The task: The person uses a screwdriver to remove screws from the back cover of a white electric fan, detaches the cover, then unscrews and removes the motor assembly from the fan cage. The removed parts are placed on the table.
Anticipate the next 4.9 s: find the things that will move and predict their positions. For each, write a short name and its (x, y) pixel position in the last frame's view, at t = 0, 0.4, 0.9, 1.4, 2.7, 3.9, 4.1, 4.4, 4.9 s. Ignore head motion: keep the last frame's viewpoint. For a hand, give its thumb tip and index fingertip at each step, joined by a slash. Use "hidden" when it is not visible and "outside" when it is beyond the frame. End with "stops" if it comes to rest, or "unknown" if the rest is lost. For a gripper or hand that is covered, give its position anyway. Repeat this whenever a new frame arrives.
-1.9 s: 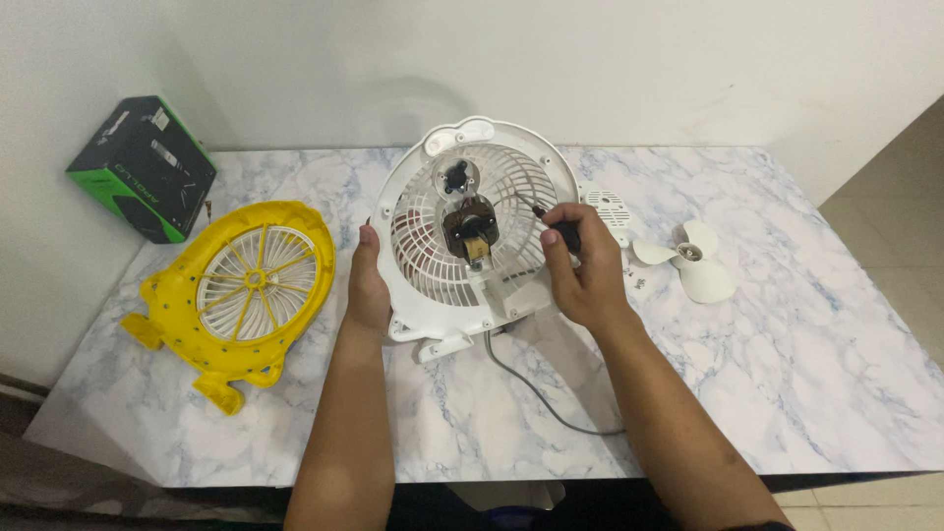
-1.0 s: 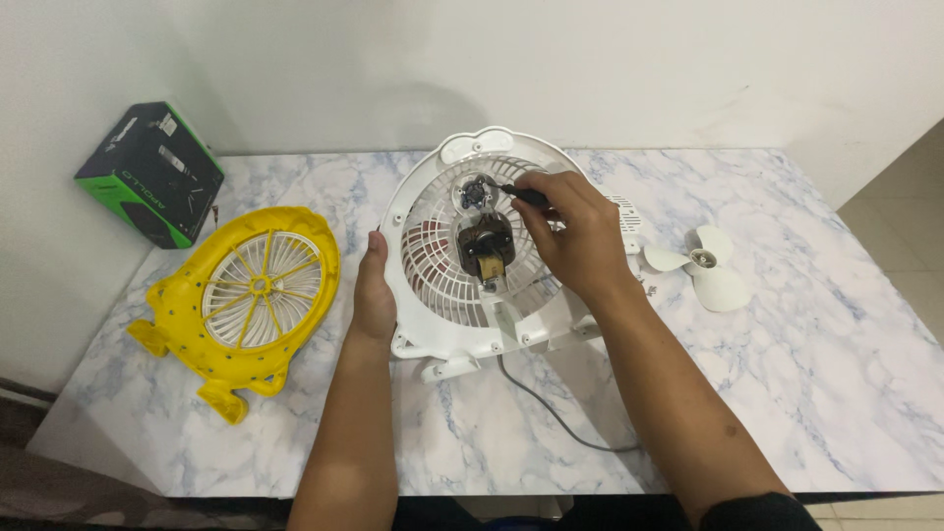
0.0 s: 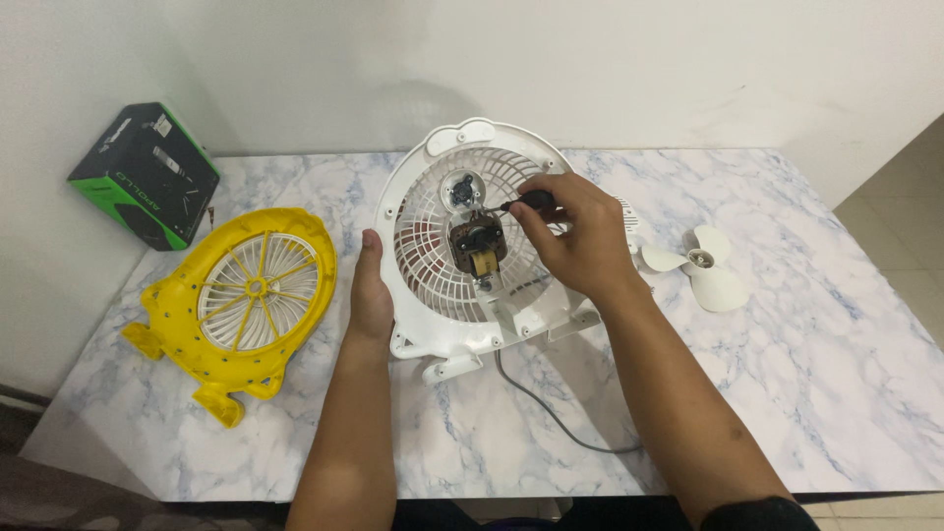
black-handled screwdriver: (524, 204) (543, 235) (543, 247) (544, 246) (538, 242) (535, 242) (540, 244) (530, 244) (532, 240)
left hand: (367, 232)/(418, 221) (365, 233)/(408, 215) (368, 233)/(412, 217) (369, 235)/(415, 218) (384, 236)/(419, 223) (387, 240)/(417, 216) (386, 238)/(415, 217) (384, 237)/(416, 218) (392, 241)/(419, 218)
right hand: (517, 207)/(522, 187) (538, 244)/(543, 223) (536, 255)/(545, 235) (536, 255)/(545, 234) (539, 244)/(558, 250) (533, 254)/(545, 238) (542, 248)/(568, 245) (530, 254)/(546, 250) (532, 243)/(551, 242)

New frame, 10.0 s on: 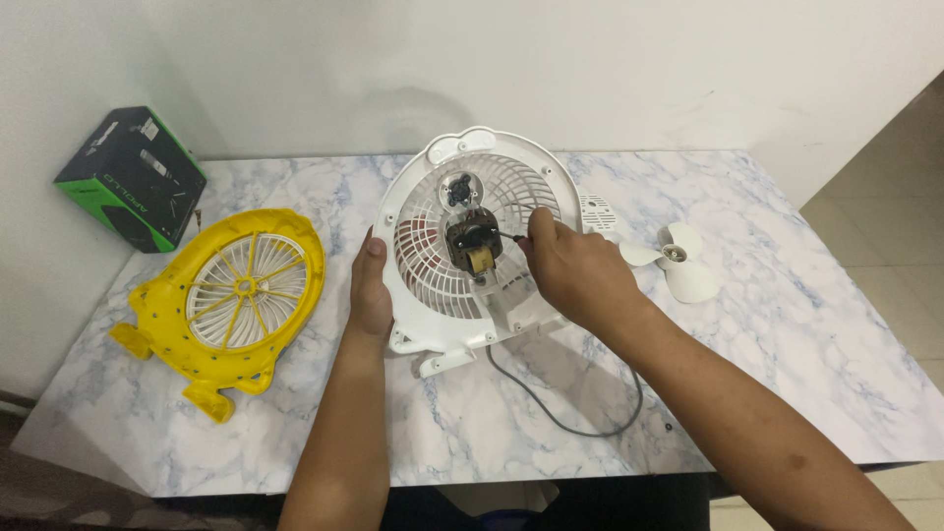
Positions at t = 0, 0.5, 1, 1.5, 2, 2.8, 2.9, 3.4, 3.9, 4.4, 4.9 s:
right hand: (519, 243)/(545, 236) (521, 248)/(543, 237) (524, 247)/(550, 248) (515, 259)/(542, 253) (519, 257)/(539, 250) (527, 260)/(538, 248) (527, 261)/(538, 249) (535, 263)/(546, 251) (501, 241)/(510, 228) (497, 248)/(497, 225) (502, 245)/(502, 226)

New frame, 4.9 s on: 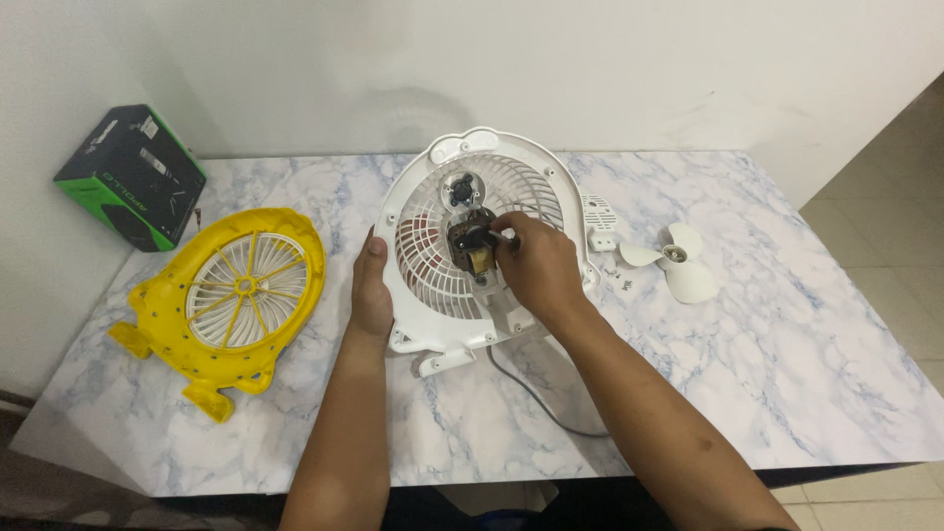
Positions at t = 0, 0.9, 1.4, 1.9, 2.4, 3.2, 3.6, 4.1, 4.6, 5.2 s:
black-handled screwdriver: (504, 240) (500, 246) (510, 242) (510, 246) (504, 244) (502, 241) (553, 227) (546, 235) (526, 241) (524, 241)
right hand: (500, 245)/(500, 227) (500, 248)/(498, 225) (500, 244)/(499, 223) (495, 241)/(505, 230) (497, 240)/(503, 229) (499, 247)/(499, 220) (546, 241)/(552, 206) (540, 243)/(558, 219) (524, 253)/(536, 223) (523, 255)/(535, 227)

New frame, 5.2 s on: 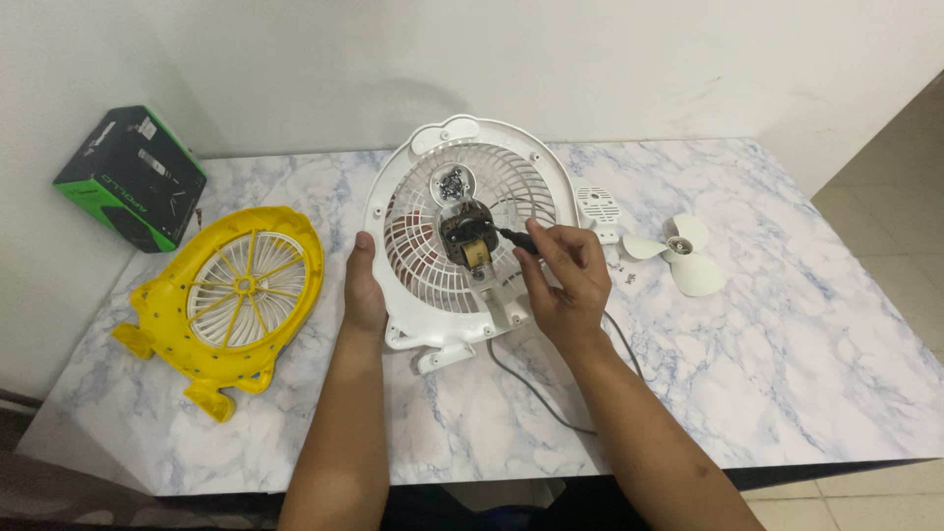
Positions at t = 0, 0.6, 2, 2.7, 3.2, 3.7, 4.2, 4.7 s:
black-handled screwdriver: (521, 239) (519, 236) (522, 239) (522, 237) (534, 229) (510, 240) (505, 238) (500, 237)
right hand: (520, 253)/(531, 225) (524, 249)/(536, 234) (519, 252)/(537, 238) (529, 251)/(531, 227) (539, 242)/(565, 219) (493, 231)/(504, 236) (494, 235)/(494, 222) (488, 244)/(488, 221)

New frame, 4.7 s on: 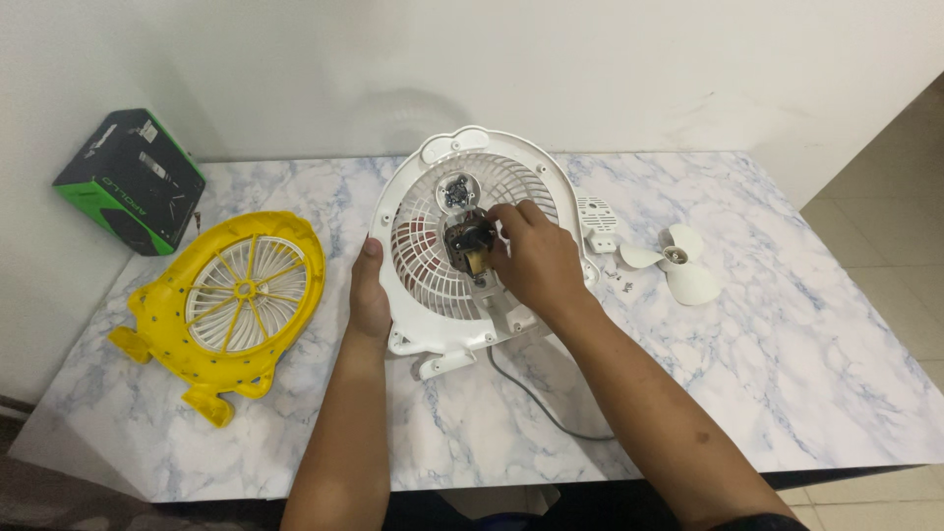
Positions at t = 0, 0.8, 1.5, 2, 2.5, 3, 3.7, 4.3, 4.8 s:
black-handled screwdriver: (504, 240) (505, 243) (515, 257) (626, 250) (642, 287) (631, 259) (486, 238) (513, 214) (488, 252)
long metal motor screw: (493, 232) (496, 231) (500, 239) (597, 231) (622, 291) (620, 296) (615, 308) stops
right hand: (493, 247)/(493, 224) (492, 234)/(503, 233) (503, 242)/(504, 236) (600, 243)/(605, 232) (627, 300)/(626, 293) (605, 256)/(611, 242) (461, 259)/(460, 245) (509, 233)/(504, 199) (487, 261)/(496, 237)

